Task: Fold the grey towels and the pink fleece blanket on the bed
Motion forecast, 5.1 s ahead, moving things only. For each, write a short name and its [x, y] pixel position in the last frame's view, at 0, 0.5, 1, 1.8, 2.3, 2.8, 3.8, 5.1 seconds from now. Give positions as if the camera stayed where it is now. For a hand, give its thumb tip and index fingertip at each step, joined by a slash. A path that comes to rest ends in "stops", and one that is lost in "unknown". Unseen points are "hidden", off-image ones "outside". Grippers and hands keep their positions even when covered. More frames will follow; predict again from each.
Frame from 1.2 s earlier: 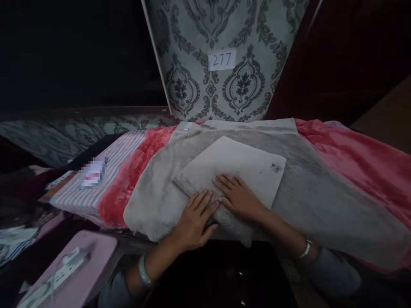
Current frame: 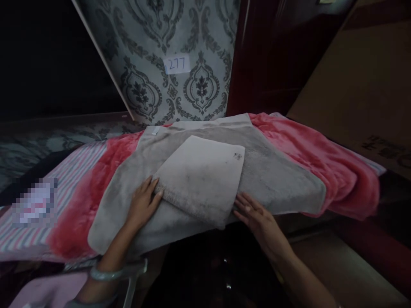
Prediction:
folded light grey towel: [202, 178] [202, 178] [199, 181] [197, 179] [201, 179] [205, 189] [216, 183] [224, 180]
left hand: [161, 192]/[158, 180] [160, 191]/[159, 181] [156, 190]/[156, 181] [177, 206]/[178, 190] [169, 198]/[178, 190] [189, 211]/[195, 206] [204, 214]/[215, 207] [165, 198]/[178, 202]
right hand: [246, 204]/[240, 193] [230, 206]/[225, 201] [218, 199]/[216, 195] [215, 198]/[214, 189] [223, 186]/[218, 186] [236, 187]/[235, 184] [258, 190]/[251, 187] [257, 197]/[245, 188]

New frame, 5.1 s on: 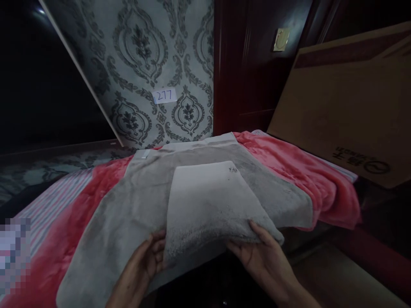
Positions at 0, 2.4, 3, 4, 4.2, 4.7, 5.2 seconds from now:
folded light grey towel: [213, 205] [202, 194] [201, 195] [202, 194] [201, 194] [205, 195] [200, 195]
left hand: [155, 231]/[170, 233] [169, 202]/[174, 192] [168, 200]/[175, 192] [176, 172]/[175, 165] [175, 172]/[174, 167] [195, 194]/[196, 183] [209, 234]/[222, 217]
right hand: [248, 220]/[237, 210] [234, 195]/[232, 190] [220, 232]/[222, 221] [217, 237]/[217, 224] [217, 238]/[217, 227] [227, 233]/[228, 233] [249, 221]/[246, 221]

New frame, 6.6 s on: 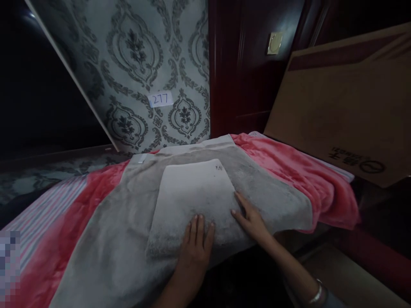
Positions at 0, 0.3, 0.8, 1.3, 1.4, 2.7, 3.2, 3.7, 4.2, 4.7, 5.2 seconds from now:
left hand: [202, 240]/[212, 223] [209, 243]/[212, 225] [200, 220]/[200, 199] [180, 187]/[177, 177] [181, 186]/[177, 176] [211, 214]/[206, 194] unknown
right hand: [232, 210]/[231, 193] [232, 201]/[229, 185] [206, 205]/[205, 189] [207, 205]/[204, 191] [208, 196]/[204, 185] unknown

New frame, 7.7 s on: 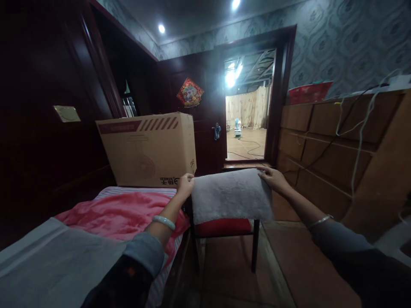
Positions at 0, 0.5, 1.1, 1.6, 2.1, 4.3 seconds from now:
left hand: [192, 180]/[195, 178] [215, 187]/[212, 175] [209, 189]/[207, 177] [169, 216]/[169, 199] [93, 281]/[103, 259] unknown
right hand: [257, 173]/[254, 168] [239, 182]/[239, 170] [241, 180]/[240, 171] [241, 180]/[240, 170] [237, 181]/[237, 169] unknown

